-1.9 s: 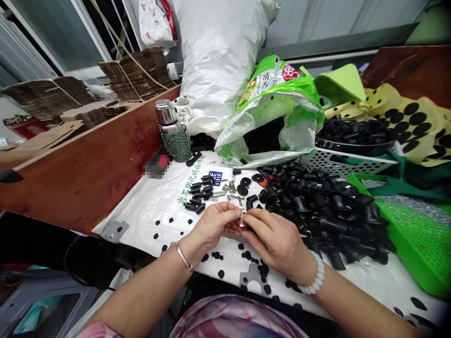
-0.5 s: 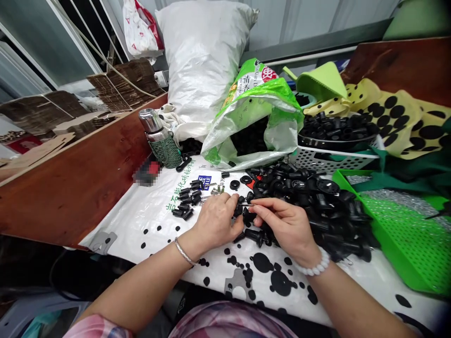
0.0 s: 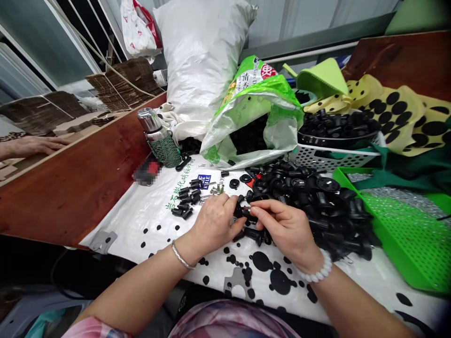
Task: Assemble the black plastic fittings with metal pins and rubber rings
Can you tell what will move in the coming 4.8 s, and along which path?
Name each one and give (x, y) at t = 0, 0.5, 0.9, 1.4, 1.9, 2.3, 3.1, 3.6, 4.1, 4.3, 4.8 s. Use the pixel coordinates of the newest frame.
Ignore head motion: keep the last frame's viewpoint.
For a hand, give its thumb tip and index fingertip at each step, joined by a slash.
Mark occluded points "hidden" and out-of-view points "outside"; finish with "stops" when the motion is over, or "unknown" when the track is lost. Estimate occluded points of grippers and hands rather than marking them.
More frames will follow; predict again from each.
black plastic disc fitting: (239, 211) (243, 217) (243, 219) (239, 222) (242, 220) (239, 224) (238, 228) (234, 223) (233, 227) (233, 226) (237, 224)
left hand: (242, 216)/(238, 201) (258, 230)/(250, 210) (238, 224)/(248, 206) (236, 224)/(244, 210) (234, 222)/(240, 220) (230, 223)/(239, 223) (231, 227)/(239, 225) (230, 222)/(238, 221) (233, 225)/(243, 228) (221, 227)/(226, 215) (192, 219)/(193, 211)
right hand: (252, 208)/(249, 205) (251, 214)/(244, 216) (250, 213)/(245, 215) (245, 231)/(242, 206) (246, 228)/(240, 203) (238, 232)/(234, 209) (239, 237)/(235, 213) (244, 231)/(241, 207) (245, 230)/(237, 225) (247, 229)/(241, 223) (248, 224)/(242, 221)

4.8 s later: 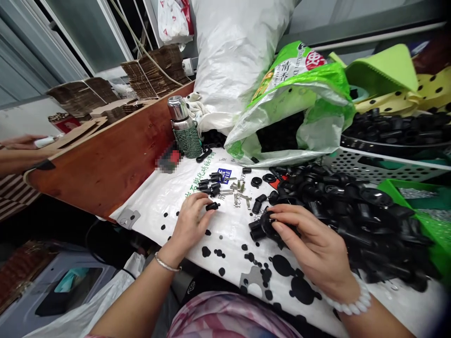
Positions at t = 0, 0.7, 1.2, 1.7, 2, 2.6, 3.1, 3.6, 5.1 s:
black plastic disc fitting: (268, 223) (271, 236) (263, 240) (257, 265) (252, 279) (254, 278) (260, 275) (265, 271) hidden
black plastic cap with stem: (211, 207) (252, 236) (251, 240) (247, 264) (242, 272) (244, 272) (249, 268) (252, 265) hidden
left hand: (213, 210)/(214, 203) (249, 239)/(252, 234) (252, 238)/(256, 239) (250, 260)/(260, 265) (243, 270)/(251, 279) (248, 279)/(256, 271) (251, 277)/(255, 270) (253, 273)/(257, 266) (235, 234)/(241, 231)
right hand: (277, 225)/(271, 220) (280, 237)/(273, 230) (272, 254)/(264, 229) (268, 278)/(249, 251) (263, 289)/(242, 262) (260, 276)/(253, 262) (260, 265)/(266, 293) (264, 261)/(277, 295) (241, 195)/(245, 190)

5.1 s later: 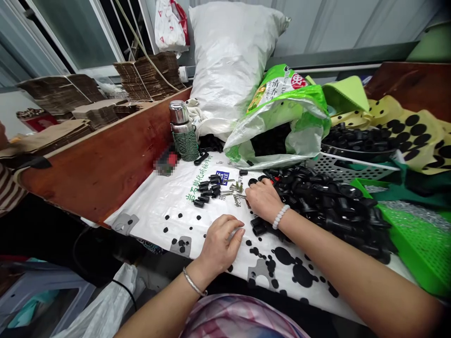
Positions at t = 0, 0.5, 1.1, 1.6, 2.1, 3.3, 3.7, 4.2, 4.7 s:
black plastic disc fitting: (252, 182) (254, 182) (266, 187) (267, 197) (270, 207) (268, 211) (271, 214) (269, 219) (269, 219)
metal pin: hidden (286, 186) (305, 190) (293, 197) hidden hidden hidden hidden hidden
left hand: (242, 230)/(247, 227) (258, 186)/(257, 178) (277, 179)/(279, 188) (274, 189)/(277, 197) (279, 191)/(279, 210) (278, 213)/(281, 217) (281, 215)/(283, 225) (279, 219)/(276, 231) (274, 218)/(274, 229)
right hand: (242, 195)/(245, 191) (299, 185)/(292, 184) (319, 193)/(314, 190) (306, 202)/(301, 198) (293, 208)/(281, 210) (285, 206)/(279, 207) (287, 227)/(276, 197) (281, 230)/(274, 207) (281, 229)/(275, 207)

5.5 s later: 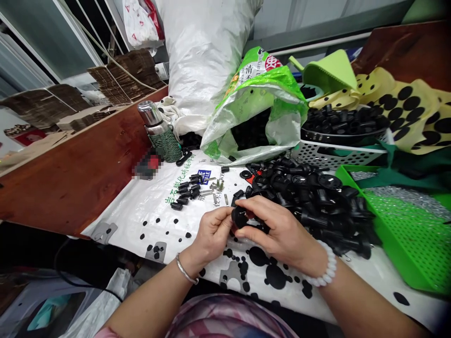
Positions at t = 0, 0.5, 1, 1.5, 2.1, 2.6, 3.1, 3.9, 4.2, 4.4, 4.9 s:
black plastic disc fitting: (240, 217) (241, 218) (245, 211) (242, 211) (235, 223) (232, 226) (231, 226) (229, 224) (227, 232) (228, 235) (240, 239)
black plastic cap with stem: (176, 206) (176, 206) (174, 206) (198, 213) (223, 225) (219, 224) (219, 225) (218, 223) (217, 237) (217, 238) (228, 245)
left hand: (235, 215)/(242, 221) (241, 220)/(248, 229) (179, 202)/(170, 205) (201, 217)/(202, 211) (224, 232)/(225, 212) (224, 228)/(227, 215) (225, 228)/(225, 220) (226, 225)/(224, 219) (218, 232)/(223, 230) (225, 240)/(222, 233) (237, 251)/(235, 240)
right hand: (238, 230)/(234, 206) (247, 217)/(241, 215) (253, 210)/(249, 206) (249, 212)/(245, 208) (244, 224)/(237, 220) (235, 237)/(235, 222) (235, 235)/(229, 215) (234, 228)/(229, 210) (236, 243)/(224, 223) (230, 247)/(222, 225) (244, 248)/(242, 239)

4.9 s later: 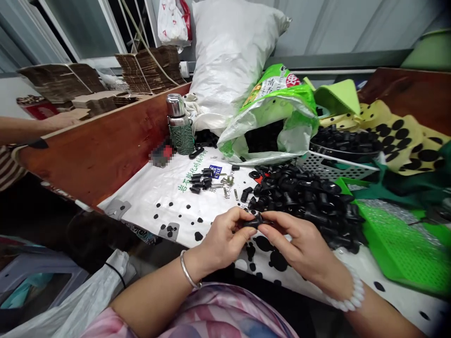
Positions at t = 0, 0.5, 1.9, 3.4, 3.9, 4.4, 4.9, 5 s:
black plastic disc fitting: (258, 221) (254, 230) hidden hidden hidden hidden hidden hidden
black plastic disc fitting: (254, 175) (254, 175) (254, 175) (255, 171) (248, 174) (241, 197) (245, 196) (246, 195)
metal pin: (236, 194) (236, 194) (236, 194) (283, 175) (282, 176) (252, 196) stops
black plastic cap with stem: (248, 223) (245, 232) hidden hidden hidden hidden hidden hidden
left hand: (255, 229)/(252, 221) (250, 237)/(251, 230) (227, 211)/(229, 201) (259, 173)/(263, 166) (254, 165)/(258, 169) (242, 187)/(248, 187) (250, 197)/(253, 187) (250, 196)/(254, 188)
right hand: (263, 226)/(258, 222) (254, 232)/(261, 247) (292, 181)/(301, 162) (293, 178)/(293, 176) (293, 181)/(292, 178) (262, 199)/(258, 199) (260, 202)/(258, 203) (260, 202)/(259, 204)

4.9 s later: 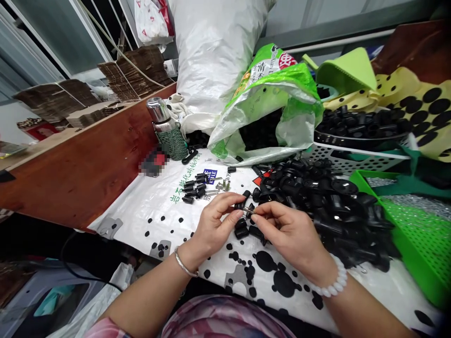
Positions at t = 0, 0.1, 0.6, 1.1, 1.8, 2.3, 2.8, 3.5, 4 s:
black plastic disc fitting: (240, 207) (241, 206) (248, 216) (247, 218) (248, 220) (249, 220) (249, 222) (248, 224) (250, 227)
left hand: (242, 211)/(245, 199) (242, 210)/(246, 199) (247, 225)/(252, 209) (242, 223)/(247, 208) (243, 226)/(245, 230) (242, 227)/(247, 229) (245, 232)/(247, 237) (243, 228)/(246, 236) (248, 231)/(247, 245)
right hand: (253, 216)/(253, 217) (254, 217)/(253, 218) (250, 219)/(249, 221) (253, 220)/(253, 222) (254, 222)/(252, 224) (255, 223)/(253, 226) (255, 224)/(252, 227) (254, 225)/(250, 229) (253, 227)/(249, 231)

